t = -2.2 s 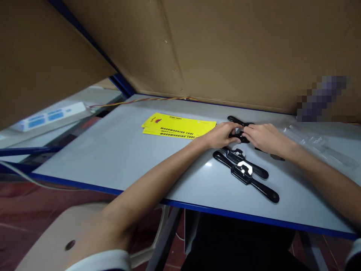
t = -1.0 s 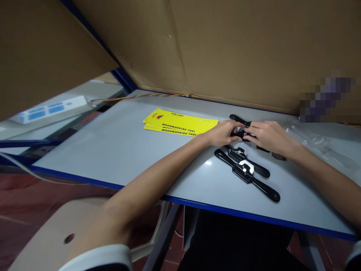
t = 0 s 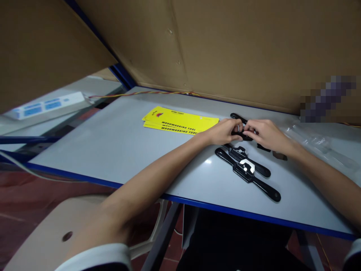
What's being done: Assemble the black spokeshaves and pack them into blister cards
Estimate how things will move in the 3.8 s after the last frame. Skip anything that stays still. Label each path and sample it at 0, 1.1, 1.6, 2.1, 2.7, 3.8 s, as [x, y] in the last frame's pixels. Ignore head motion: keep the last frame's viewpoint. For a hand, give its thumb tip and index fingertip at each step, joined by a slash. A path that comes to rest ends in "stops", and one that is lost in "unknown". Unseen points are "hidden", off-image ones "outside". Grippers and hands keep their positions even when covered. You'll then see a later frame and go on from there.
left hand: [241, 139]/[239, 133] [241, 138]/[239, 133] [240, 139]/[244, 127] stops

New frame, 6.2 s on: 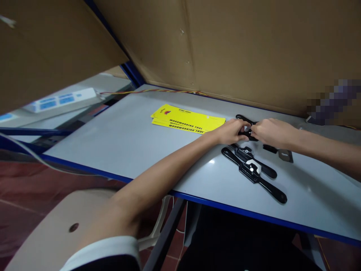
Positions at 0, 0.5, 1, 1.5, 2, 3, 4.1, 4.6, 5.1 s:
black spokeshave: [248, 135] [247, 134] [246, 135] [247, 135] [248, 135] [248, 135] [248, 136] [247, 136] [252, 143]

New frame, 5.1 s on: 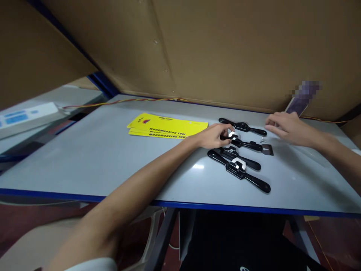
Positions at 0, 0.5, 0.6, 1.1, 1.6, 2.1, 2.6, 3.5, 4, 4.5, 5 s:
black spokeshave: [242, 126] [242, 126] [242, 126] [242, 127] [238, 131] [235, 130] [236, 129] [246, 129] stops
square steel blade: [267, 150] [266, 149] [266, 150] [263, 139] [246, 122] [236, 125] [241, 139] stops
small black cap plate: [253, 144] [253, 144] [253, 144] [253, 144] [253, 144] [253, 144] [253, 144] [253, 144] [253, 144] [254, 144] [253, 122]
left hand: [229, 141]/[232, 136] [232, 129]/[234, 132] [231, 126]/[234, 127] [232, 127]/[233, 127] [231, 128]/[225, 134] [225, 131]/[226, 133] [226, 129]/[229, 123] [238, 141]/[240, 135] [239, 144]/[241, 139] stops
right hand: [264, 126]/[267, 130] [267, 154]/[266, 147] [267, 155]/[266, 149] [261, 141]/[256, 138] [243, 123]/[250, 121] [238, 125]/[241, 126] [247, 126]/[251, 123] [261, 135]/[262, 136] [258, 141]/[257, 139] [253, 147]/[254, 144] [251, 123]/[250, 126]

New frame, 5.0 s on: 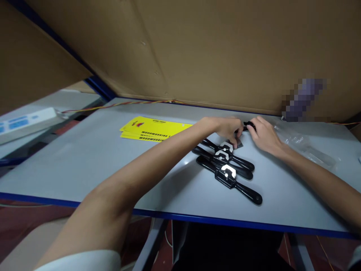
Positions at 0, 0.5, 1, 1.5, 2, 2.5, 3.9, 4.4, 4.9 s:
square steel blade: [239, 143] [237, 141] [240, 138] [237, 130] [236, 130] [236, 130] [238, 130] hidden hidden
small black cap plate: [249, 124] [243, 124] [244, 124] [247, 123] [247, 126] [245, 123] [238, 135] stops
small silver screw: hidden hidden hidden hidden hidden hidden [250, 123] [241, 127] [245, 127]
left hand: [234, 148]/[237, 140] [233, 149]/[235, 137] [234, 143]/[235, 139] [236, 131]/[230, 129] [232, 120]/[222, 119] [230, 124]/[221, 127] [235, 136]/[235, 130] stops
right hand: [248, 126]/[247, 129] [243, 125]/[243, 126] [244, 125]/[244, 127] [247, 123]/[246, 128] [247, 126]/[248, 130] [245, 123]/[247, 127] [248, 117]/[242, 123] [239, 129]/[239, 129] [240, 122]/[245, 124]

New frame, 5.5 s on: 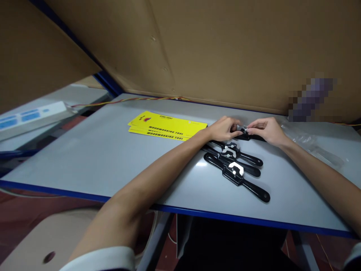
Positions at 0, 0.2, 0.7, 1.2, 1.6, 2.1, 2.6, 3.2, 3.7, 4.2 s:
right hand: [244, 132]/[247, 129] [244, 132]/[246, 130] [244, 129]/[246, 131] [243, 132]/[250, 137] [243, 134]/[249, 139] [241, 135]/[245, 135] [243, 135]/[243, 132] [241, 134]/[242, 131] [242, 135]/[241, 131] [246, 135]/[238, 135]

